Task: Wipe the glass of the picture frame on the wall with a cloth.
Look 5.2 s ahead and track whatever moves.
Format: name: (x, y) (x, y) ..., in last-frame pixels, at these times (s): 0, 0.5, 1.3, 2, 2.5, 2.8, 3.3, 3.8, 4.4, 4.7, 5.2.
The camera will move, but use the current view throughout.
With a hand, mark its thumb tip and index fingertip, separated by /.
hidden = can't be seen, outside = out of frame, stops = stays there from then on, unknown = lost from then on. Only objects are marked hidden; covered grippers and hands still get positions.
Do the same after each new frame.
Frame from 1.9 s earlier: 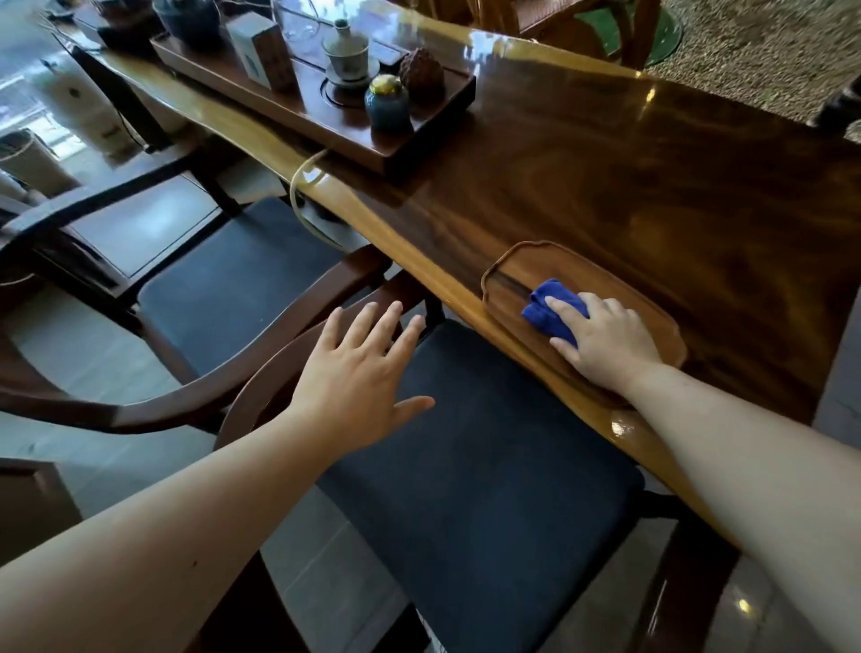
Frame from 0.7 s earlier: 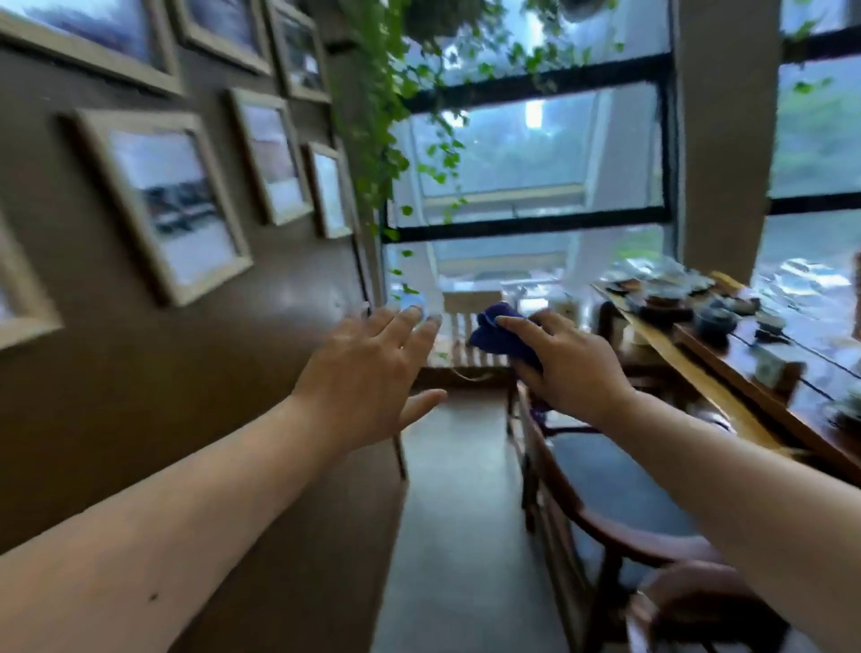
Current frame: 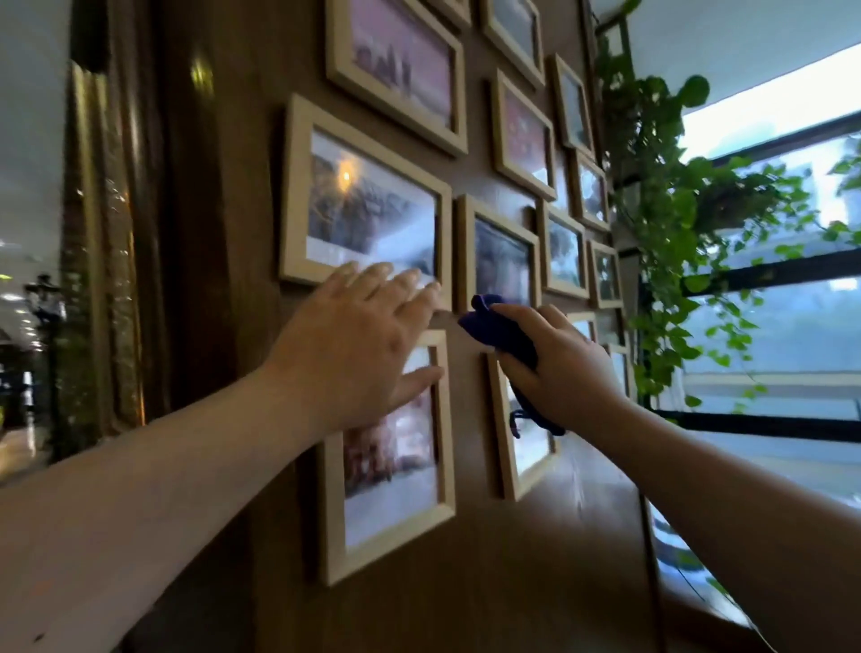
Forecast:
blue cloth: (503, 342) (376, 186) (356, 203) (344, 248) (425, 281) (443, 294) (434, 370) (409, 389) (425, 419) (374, 471) (398, 507)
left hand: (450, 367)/(429, 282) (357, 254)/(292, 138) (354, 265)/(287, 150) (351, 265)/(287, 146) (352, 269)/(283, 151) (353, 267)/(285, 149) (344, 422)/(319, 324) (343, 415)/(318, 316) stops
right hand: (500, 350)/(497, 301) (368, 186)/(372, 134) (352, 214)/(350, 169) (329, 244)/(318, 213) (408, 271)/(402, 260) (431, 291)/(432, 261) (421, 374)/(428, 336) (402, 402)/(400, 359) (417, 429)/(419, 390) (367, 490)/(353, 441) (385, 507)/(378, 473)

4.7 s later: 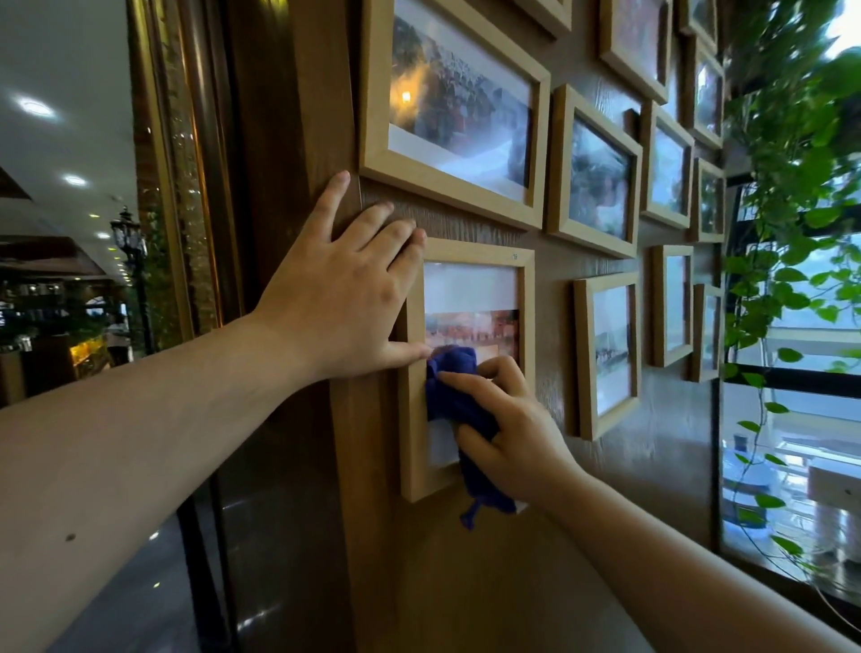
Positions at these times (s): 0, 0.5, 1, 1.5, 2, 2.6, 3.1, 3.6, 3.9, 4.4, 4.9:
blue cloth: (463, 408) (485, 448) (507, 460) (591, 396) (636, 338) (629, 319) (625, 337) (628, 354) (613, 389) (636, 410) (639, 409)
left hand: (434, 346)/(410, 229) (432, 349)/(408, 229) (432, 354)/(407, 229) (483, 338)/(458, 234) (619, 343)/(600, 268) (606, 352)/(596, 274) stops
right hand: (456, 427)/(440, 374) (471, 446)/(463, 411) (492, 452)/(483, 427) (585, 399)/(578, 363) (627, 340)/(627, 306) (626, 330)/(625, 298) (621, 349)/(618, 317) (624, 368)/(617, 340) (615, 408)/(600, 377) (630, 406)/(621, 397) (637, 411)/(616, 395)

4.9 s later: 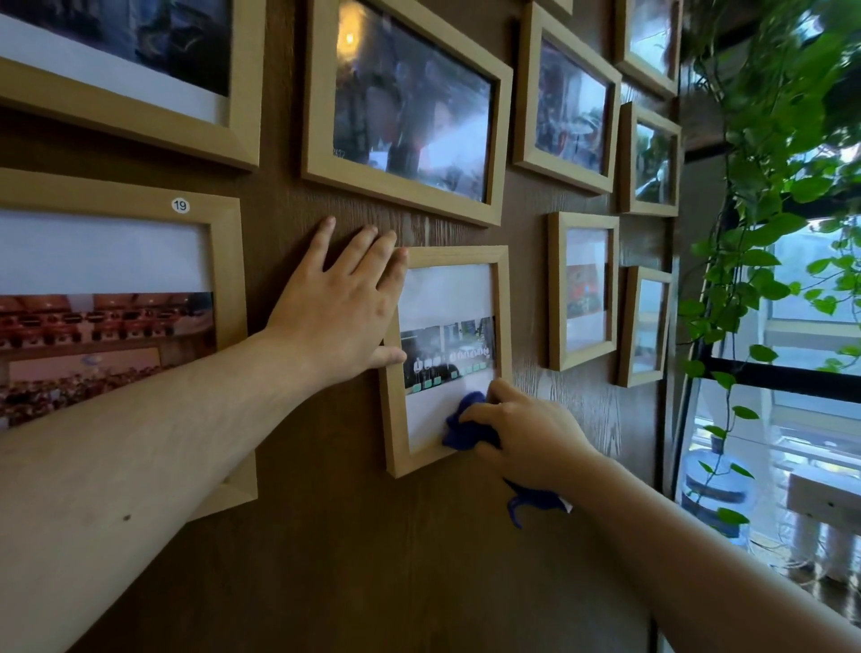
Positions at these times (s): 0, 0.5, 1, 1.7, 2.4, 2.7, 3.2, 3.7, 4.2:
blue cloth: (476, 431) (490, 269) (372, 75) (474, 124) (474, 179) (393, 183) (460, 194) (511, 181) (638, 245)
left hand: (412, 352)/(403, 239) (440, 278)/(428, 187) (403, 174)/(329, 32) (385, 155)/(313, 69) (382, 168)/(312, 67) (384, 162)/(322, 59) (392, 161)/(320, 53) (390, 182)/(339, 83) (561, 311)/(544, 228)
right hand: (468, 433)/(454, 409) (487, 282)/(479, 239) (373, 76)/(374, 22) (471, 120)/(477, 75) (465, 172)/(468, 135) (354, 145)/(346, 122) (434, 179)/(425, 165) (508, 192)/(499, 156) (660, 288)/(636, 239)

